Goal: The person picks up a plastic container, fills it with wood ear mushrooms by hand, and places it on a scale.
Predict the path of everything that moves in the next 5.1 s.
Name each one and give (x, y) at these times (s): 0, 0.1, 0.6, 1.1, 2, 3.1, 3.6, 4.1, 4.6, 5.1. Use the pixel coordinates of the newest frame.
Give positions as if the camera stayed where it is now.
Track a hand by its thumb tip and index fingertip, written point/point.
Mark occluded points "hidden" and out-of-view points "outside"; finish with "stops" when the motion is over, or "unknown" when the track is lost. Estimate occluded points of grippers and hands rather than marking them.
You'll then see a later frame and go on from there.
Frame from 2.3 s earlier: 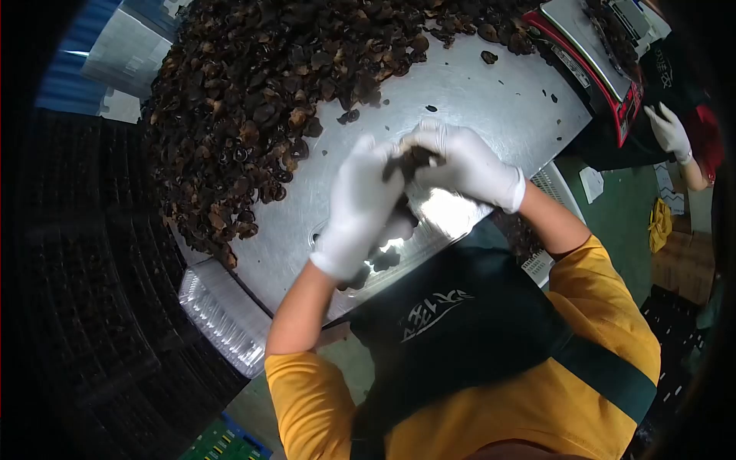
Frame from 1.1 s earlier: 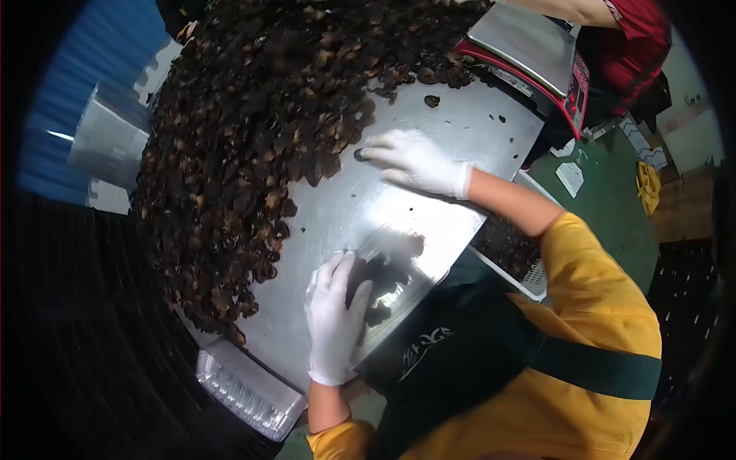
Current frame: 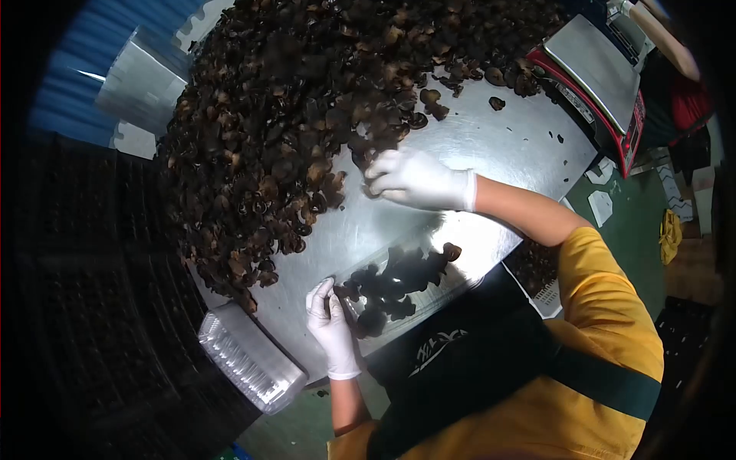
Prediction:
left hand: (334, 296)/(331, 282) (334, 291)/(333, 279) (318, 286)/(315, 272) (328, 260)/(321, 250) (392, 191)/(397, 174) (426, 316)/(399, 278) (391, 187)/(384, 166) (381, 179)/(380, 169) (363, 185)/(378, 171) (429, 159)/(426, 144)
right hand: (385, 198)/(377, 193) (412, 178)/(404, 174) (438, 135)/(429, 108) (359, 196)/(358, 194) (452, 172)/(446, 165) (438, 130)/(434, 108) (518, 237)/(512, 223) (447, 125)/(440, 100) (490, 141)/(478, 129) (462, 143)/(456, 127)

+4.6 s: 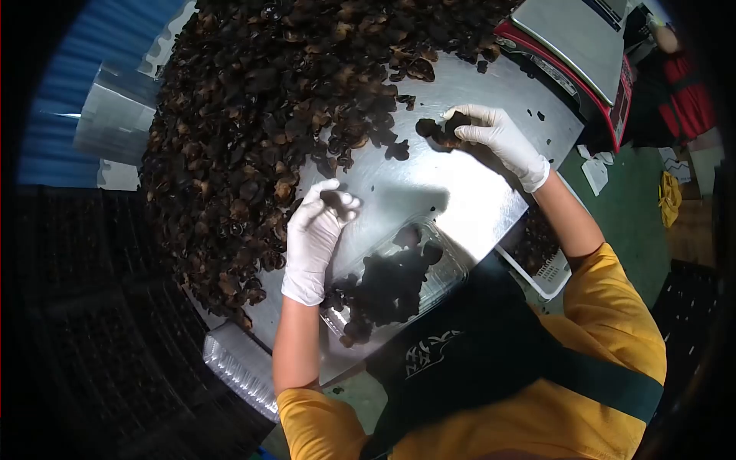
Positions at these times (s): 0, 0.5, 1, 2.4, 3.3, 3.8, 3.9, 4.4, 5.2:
left hand: (323, 201)/(337, 183) (395, 158)/(391, 143) (377, 257)/(375, 241) (344, 276)/(331, 256) (333, 190)/(330, 175) (320, 287)/(316, 283) (331, 314)/(323, 307) (333, 294)/(325, 287) (310, 291)/(312, 289)
right hand: (456, 133)/(443, 120) (430, 136)/(422, 119) (414, 258)/(399, 234) (370, 149)/(366, 140) (396, 154)/(388, 138) (374, 309)/(355, 302) (370, 319)/(349, 312) (394, 318)/(354, 292) (463, 239)/(457, 215)

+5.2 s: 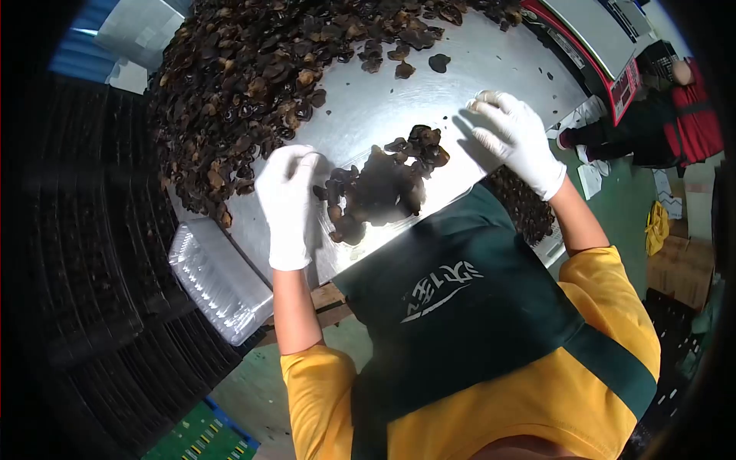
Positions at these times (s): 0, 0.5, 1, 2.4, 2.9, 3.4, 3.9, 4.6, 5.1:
clear plastic container: (385, 190) (385, 190) (388, 184) (389, 188) (509, 71) (593, 26) stops
left hand: (316, 158)/(318, 156) (305, 205)/(297, 188) (321, 217)/(320, 204) (325, 214)/(325, 203) (445, 98)/(442, 82) (561, 23)/(554, 10) (596, 165)/(603, 129) (311, 196)/(308, 173) (228, 270)/(208, 269)
right hand: (477, 133)/(474, 108) (485, 113)/(482, 99) (440, 112)/(439, 107) (468, 154)/(469, 129) (580, 79)/(573, 66) (625, 50)/(619, 42) (666, 111)/(663, 101) (442, 7)/outside (458, 9)/outside

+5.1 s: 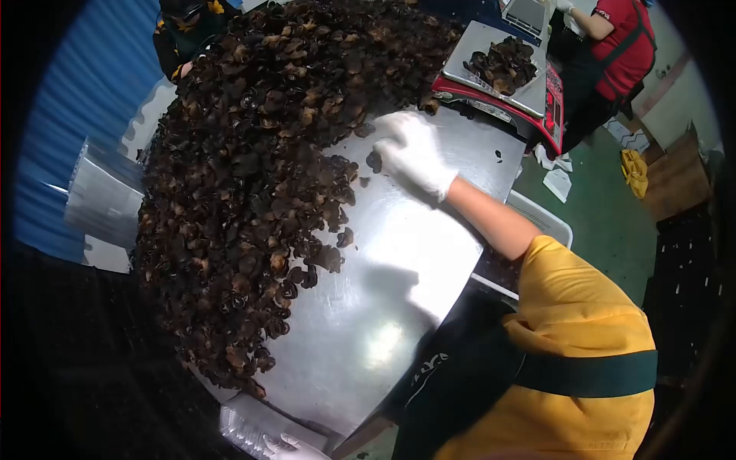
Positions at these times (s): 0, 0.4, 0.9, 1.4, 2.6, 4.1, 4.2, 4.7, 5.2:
clear plastic container: hidden (269, 434) (269, 429) (343, 373) (411, 330) stops
handful of wood ear mushrooms: hidden hidden hidden hidden hidden (366, 186) (366, 188) (404, 338) (402, 328)
left hand: (282, 434)/(265, 436) (283, 439)/(271, 439) (279, 446)/(268, 446) (368, 389)/(366, 382) (307, 284)/(295, 265) (375, 214)/(342, 167) (372, 210)/(348, 170) (419, 355)/(379, 321) (378, 348)/(351, 321)
right hand: (381, 145)/(382, 123) (374, 149)/(376, 123) (365, 197)/(359, 190) (441, 241)/(437, 230) (345, 222)/(331, 220) (385, 203)/(353, 164) (384, 204)/(356, 169) (433, 336)/(384, 313) (404, 203)/(399, 195)

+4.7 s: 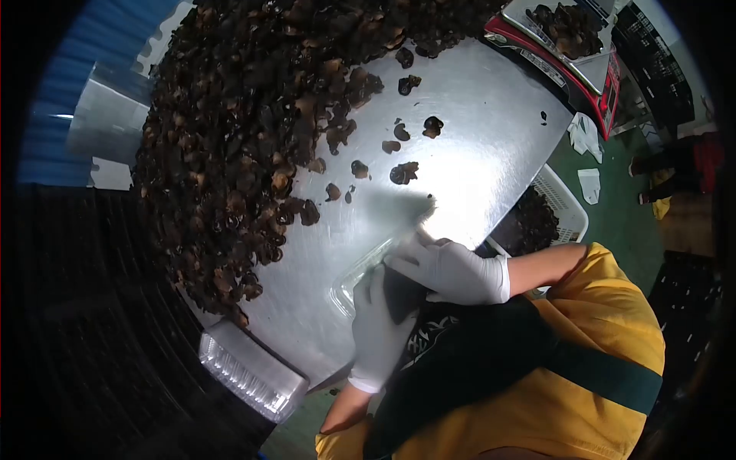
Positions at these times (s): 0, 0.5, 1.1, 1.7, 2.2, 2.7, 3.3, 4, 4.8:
left hand: (414, 312)/(379, 266) (372, 298)/(349, 263) (369, 234)/(370, 227) (363, 304)/(358, 285) (369, 259)/(368, 243) (428, 193)/(425, 174) (409, 312)/(357, 276) (318, 227)/(296, 208) (281, 187)/(263, 182)
right hand: (434, 294)/(387, 258) (433, 139)/(429, 130) (421, 237)/(402, 231) (398, 132)/(395, 112) (558, 198)/(549, 187) (479, 146)/(478, 136) (439, 250)/(422, 228) (337, 199)/(329, 187) (420, 223)/(401, 211)

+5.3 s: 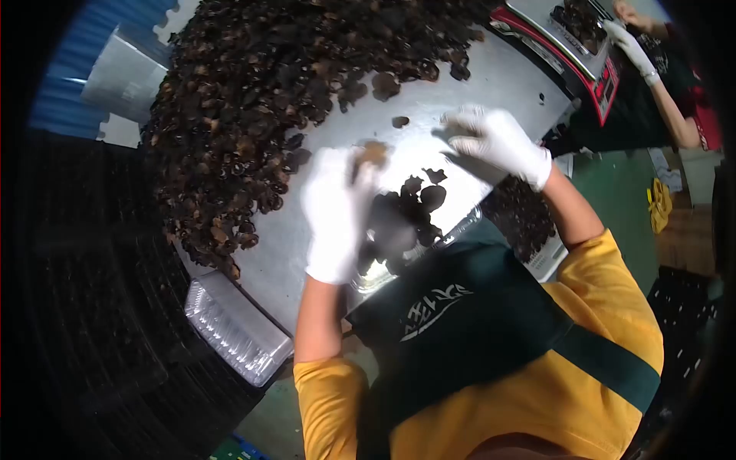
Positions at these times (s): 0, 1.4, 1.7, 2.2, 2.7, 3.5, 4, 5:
clear plastic container: (408, 230) (408, 230) (408, 230) (408, 230) (408, 230) (408, 230) (401, 230) (561, 34)
left hand: (370, 166)/(360, 154) (329, 270)/(310, 252) (325, 270)/(311, 253) (322, 257)/(308, 240) (383, 114)/(376, 93) (347, 242)/(340, 217) (340, 268)/(323, 251) (522, 23)/(513, 12)
right hand: (454, 146)/(445, 121) (414, 70)/(416, 48) (424, 70)/(425, 68) (414, 67)/(413, 61) (526, 127)/(530, 123) (428, 89)/(433, 86) (450, 173)/(441, 157) (606, 56)/(602, 55)

